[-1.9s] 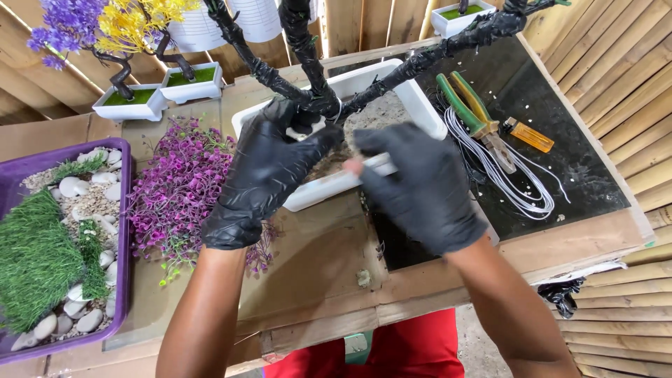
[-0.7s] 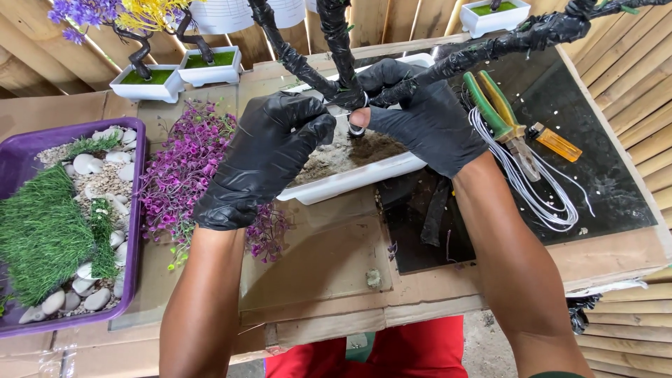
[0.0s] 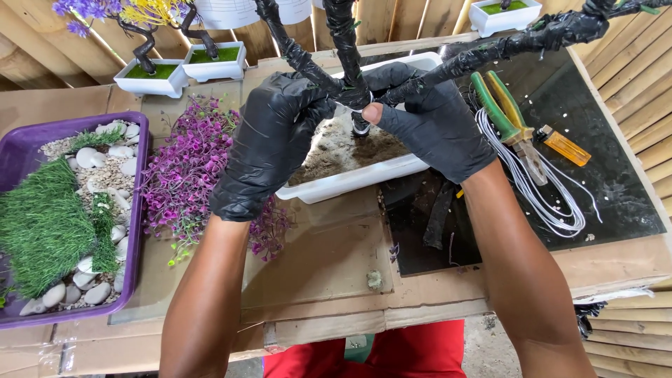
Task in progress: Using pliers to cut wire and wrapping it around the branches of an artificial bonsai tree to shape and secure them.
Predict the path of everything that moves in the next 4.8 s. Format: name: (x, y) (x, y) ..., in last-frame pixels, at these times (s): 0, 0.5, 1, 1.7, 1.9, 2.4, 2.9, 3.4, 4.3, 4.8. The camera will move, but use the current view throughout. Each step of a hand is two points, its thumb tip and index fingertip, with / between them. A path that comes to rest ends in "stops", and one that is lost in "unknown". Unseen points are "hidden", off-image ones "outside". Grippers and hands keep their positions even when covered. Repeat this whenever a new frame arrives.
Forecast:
left hand: (328, 96)/(335, 99) (312, 83)/(340, 86) (332, 73)/(338, 62) (340, 132)/(348, 109) (347, 119)/(355, 102) (336, 87)/(346, 80) (330, 73)/(343, 60) (328, 84)/(336, 87) (363, 125)/(357, 93) (359, 129)/(363, 103)
right hand: (367, 109)/(367, 90) (359, 116)/(365, 104) (359, 114)/(363, 94) (358, 113)/(371, 89) (358, 112)/(371, 91) (363, 108)/(369, 86) (358, 107)/(359, 89) (361, 110)/(362, 80) (373, 119)/(365, 81) (351, 111)/(351, 87)

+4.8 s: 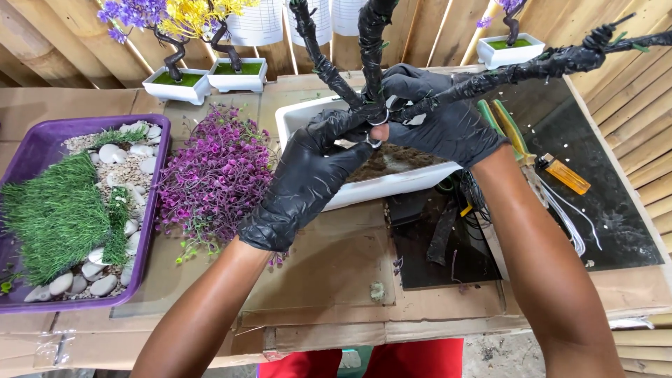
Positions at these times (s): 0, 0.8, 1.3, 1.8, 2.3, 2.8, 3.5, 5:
left hand: (376, 141)/(381, 118) (388, 132)/(387, 108) (382, 108)/(388, 104) (384, 110)/(386, 105) (381, 116)/(383, 104) (379, 112)/(380, 103) (370, 115)/(377, 99) (370, 111)/(377, 105)
right hand: (369, 126)/(370, 104) (378, 131)/(378, 96) (376, 131)/(377, 96) (377, 127)/(387, 98) (386, 125)/(394, 102) (389, 141)/(392, 96) (371, 128)/(390, 79) (362, 118)/(374, 113)

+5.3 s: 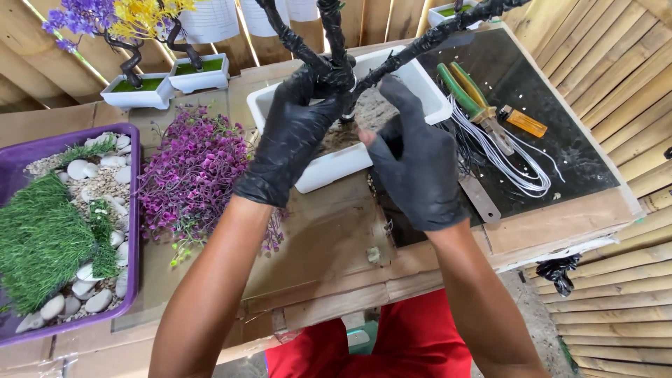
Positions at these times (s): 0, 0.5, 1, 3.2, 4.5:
coil of white wire: (508, 158) (508, 158) (486, 137) (503, 101) (462, 234)
left hand: (350, 89)/(353, 77) (346, 88)/(354, 70) (351, 93)/(354, 81) (397, 205)/(382, 222) (373, 222)/(385, 212)
right hand: (361, 132)/(386, 84) (440, 171)/(450, 163) (480, 166)/(489, 149) (573, 95)/(568, 106) (572, 223)/(538, 187)

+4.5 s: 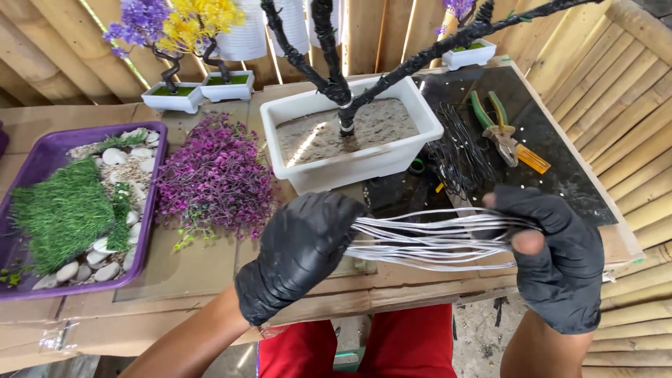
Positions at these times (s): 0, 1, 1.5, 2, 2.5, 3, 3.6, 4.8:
green and yellow handled pliers: (497, 129) (497, 129) (497, 129) (497, 129) (497, 129) (497, 129) (497, 129) (541, 89)
coil of white wire: (430, 239) (250, 187) (202, 280) (318, 300) (308, 276) (350, 197) (288, 254) (286, 226)
left hand: (349, 219)/(358, 209) (280, 222)/(300, 223) (287, 257)/(312, 230) (365, 240)/(372, 213) (332, 211)/(354, 190) (319, 231)/(356, 196) (386, 233)/(384, 192) (384, 187)/(388, 179)
right hand: (522, 232)/(501, 201) (443, 235)/(434, 231) (486, 206)/(480, 200) (528, 145)/(521, 146) (500, 148)/(493, 145) (506, 159)/(497, 155) (500, 148)/(492, 148) (541, 105)/(542, 100)

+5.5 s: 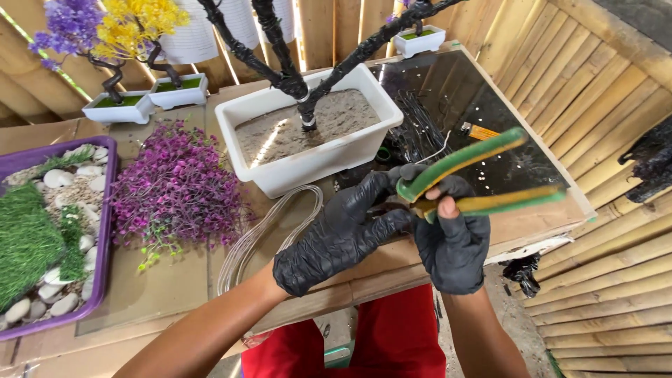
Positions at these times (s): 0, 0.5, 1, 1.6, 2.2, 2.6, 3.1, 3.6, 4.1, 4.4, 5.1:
green and yellow handled pliers: (446, 189) (433, 212) (418, 240) (434, 226) (434, 207) (424, 193) (425, 187) (425, 185) (428, 190) (428, 191) (433, 199)
coil of white wire: (262, 236) (262, 236) (262, 236) (252, 241) (261, 234) (259, 237) (264, 233) (271, 227) (288, 215) (292, 224) (304, 204)
left hand: (410, 212)/(408, 166) (383, 233)/(403, 208) (383, 235)/(379, 242) (353, 199)/(357, 176) (367, 221)/(369, 179) (359, 221)/(363, 186) (367, 205)/(380, 178) (378, 198)/(383, 164) (407, 180)/(408, 163) (412, 160)/(408, 122) (477, 111)/(474, 88)
right hand: (444, 191)/(442, 178) (468, 218)/(530, 182) (437, 243)/(432, 233) (439, 244)/(431, 265) (435, 224)/(422, 239) (420, 210)/(423, 215) (423, 205)/(424, 217) (421, 207)/(430, 215) (419, 206)/(429, 212) (420, 206)/(432, 212) (410, 192)/(412, 185)

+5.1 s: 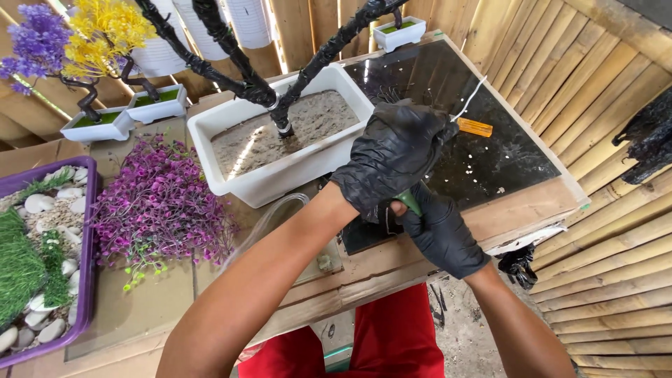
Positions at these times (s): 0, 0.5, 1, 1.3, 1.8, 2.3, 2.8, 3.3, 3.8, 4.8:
green and yellow handled pliers: (407, 202) (396, 184) (409, 170) (408, 163) (447, 134) (445, 145) (443, 149) (443, 149) (443, 149) hidden
coil of white wire: (271, 218) (275, 219) (306, 282) (314, 278) (317, 296) (320, 277) (315, 254) (479, 197) (481, 123) (454, 96)
short piece of white wire: hidden hidden hidden (379, 86) (340, 270) (323, 287) (304, 283) hidden hidden (340, 114)
left hand: (448, 106)/(444, 82) (422, 101)/(428, 99) (423, 105)/(449, 99) (386, 108)/(393, 92) (353, 249)/(340, 213) (341, 269)/(300, 273) (323, 260)/(292, 259) (404, 247)/(384, 221) (307, 196)/(320, 170) (329, 79)/(351, 95)
right hand: (386, 195)/(389, 187) (385, 185)/(399, 174) (399, 173)/(404, 159) (403, 175)/(418, 183) (440, 149)/(457, 150) (442, 159)/(462, 151) (417, 230)/(406, 214) (519, 163)/(474, 140) (448, 101)/(471, 71) (411, 128)/(393, 97)

